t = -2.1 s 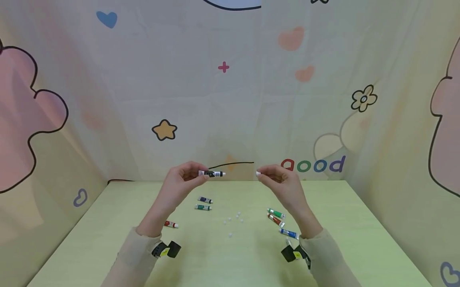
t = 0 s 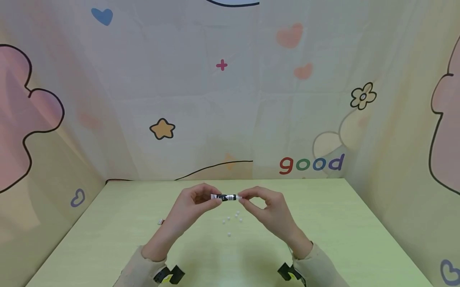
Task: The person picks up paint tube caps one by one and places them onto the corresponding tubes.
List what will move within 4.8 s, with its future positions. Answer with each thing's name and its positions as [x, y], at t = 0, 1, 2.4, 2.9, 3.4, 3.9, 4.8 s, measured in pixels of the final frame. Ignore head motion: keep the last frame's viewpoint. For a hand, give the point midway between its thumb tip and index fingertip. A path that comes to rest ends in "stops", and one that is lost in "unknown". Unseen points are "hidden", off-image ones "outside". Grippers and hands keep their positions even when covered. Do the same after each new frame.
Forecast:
black paint tube: [224, 197] [224, 199] [222, 204] [224, 206] [224, 206] [223, 208] [219, 205]
small white cap: [239, 198] [239, 198] [237, 204] [238, 206] [239, 206] [238, 207] [234, 204]
left hand: [224, 195] [224, 197] [223, 201] [224, 203] [224, 203] [223, 204] [220, 202]
right hand: [241, 196] [239, 196] [237, 201] [238, 203] [242, 202] [239, 205] [238, 202]

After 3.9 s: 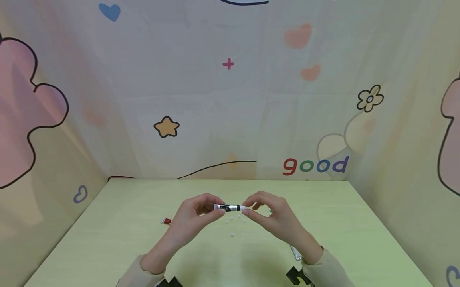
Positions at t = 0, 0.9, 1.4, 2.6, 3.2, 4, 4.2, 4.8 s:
black paint tube: [228, 208] [224, 205] [226, 207] [229, 208] [231, 209] [229, 205] [225, 195] [207, 172]
small white cap: [243, 208] [239, 205] [241, 207] [244, 207] [245, 209] [243, 206] [239, 198] [221, 175]
left hand: [228, 205] [225, 202] [226, 202] [230, 205] [232, 206] [228, 200] [223, 191] [206, 169]
right hand: [244, 206] [243, 203] [243, 204] [244, 205] [246, 207] [244, 204] [241, 196] [224, 175]

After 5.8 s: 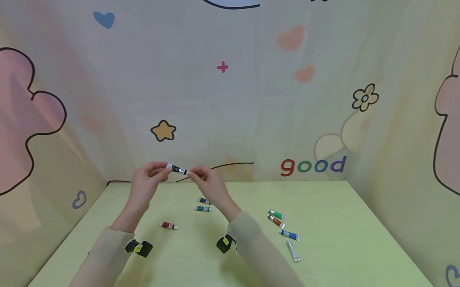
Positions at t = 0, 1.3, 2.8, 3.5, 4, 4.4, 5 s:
black paint tube: [178, 169] [175, 206] [174, 216] stops
small white cap: [189, 173] [184, 209] hidden hidden hidden [187, 212] [183, 215]
left hand: [177, 165] [176, 199] [174, 211] [175, 211] [174, 211] [174, 210] [167, 202]
right hand: [193, 173] [190, 206] [189, 213] [188, 213] [187, 213] [188, 211] [209, 202]

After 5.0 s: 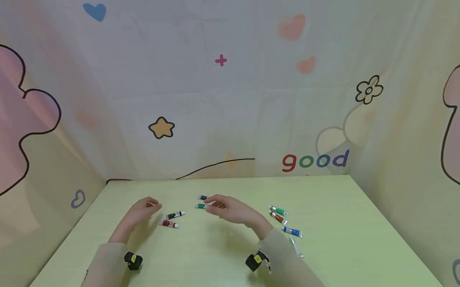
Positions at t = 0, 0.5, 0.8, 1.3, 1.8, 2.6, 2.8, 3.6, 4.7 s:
teal green paint tube: [202, 206] [202, 206] [202, 206] [202, 206] [206, 206] [206, 219] [207, 214] [206, 201] [210, 207]
small white cap: [231, 234] [231, 234] [231, 234] [231, 234] [231, 234] [231, 235] [232, 237] [235, 201] [229, 201]
left hand: [167, 200] [194, 201] [200, 203] [207, 198] [210, 202] [211, 215] [213, 211] [212, 201] [215, 205]
right hand: [210, 201] [243, 196] [239, 208] [237, 227] [232, 227] [232, 231] [233, 232] [237, 200] [232, 197]

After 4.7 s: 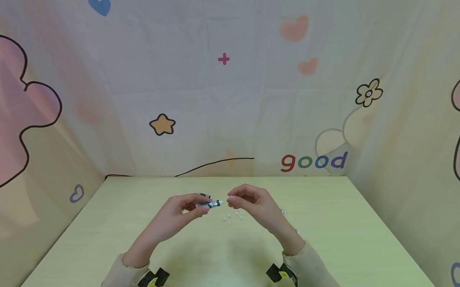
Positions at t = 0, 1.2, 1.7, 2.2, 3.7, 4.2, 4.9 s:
teal green paint tube: [211, 204] [214, 209] [215, 210] [216, 209] [218, 210] stops
small white cap: [229, 199] [226, 208] [228, 207] [229, 207] [230, 209] [234, 205] [231, 207]
left hand: [215, 202] [217, 208] [220, 208] [222, 209] [222, 209] [227, 205] [223, 207]
right hand: [232, 195] [227, 205] [228, 204] [230, 203] [232, 208] [236, 205] [235, 207]

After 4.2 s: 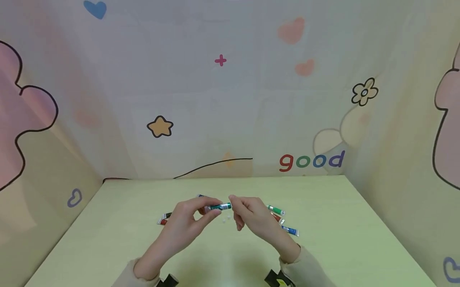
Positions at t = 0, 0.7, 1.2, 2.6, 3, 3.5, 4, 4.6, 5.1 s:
teal green paint tube: [220, 206] [219, 209] [215, 211] [167, 205] [161, 210] [163, 222] [163, 228] [163, 232] [165, 232]
small white cap: [233, 206] [230, 208] [228, 210] [179, 207] [172, 212] [175, 224] [173, 229] stops
left hand: [226, 206] [222, 208] [218, 210] [173, 202] [167, 206] [168, 216] [170, 221] [168, 225] [169, 225]
right hand: [235, 205] [235, 207] [229, 209] [246, 197] [258, 192] [259, 192] [251, 200] [250, 211] [246, 215]

